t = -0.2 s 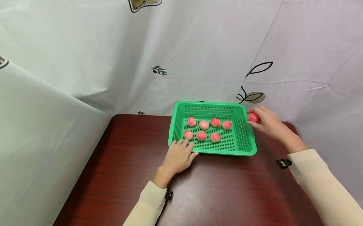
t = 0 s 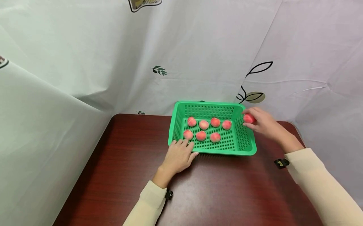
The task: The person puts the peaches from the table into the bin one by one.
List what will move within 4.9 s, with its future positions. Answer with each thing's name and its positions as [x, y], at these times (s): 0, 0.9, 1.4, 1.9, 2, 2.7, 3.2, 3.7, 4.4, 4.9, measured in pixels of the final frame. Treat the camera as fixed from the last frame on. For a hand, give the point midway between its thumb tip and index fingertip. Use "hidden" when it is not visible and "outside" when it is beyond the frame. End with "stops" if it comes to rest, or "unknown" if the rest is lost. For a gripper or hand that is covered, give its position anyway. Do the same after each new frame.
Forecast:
small pink-red peach: [249, 119] [236, 125] [231, 126] [227, 130] [226, 130] [226, 135] [226, 135] [226, 136] [226, 137] hidden
right hand: [243, 120] [230, 128] [226, 131] [224, 135] [223, 135] [224, 137] [224, 138] [223, 140] [222, 140] unknown

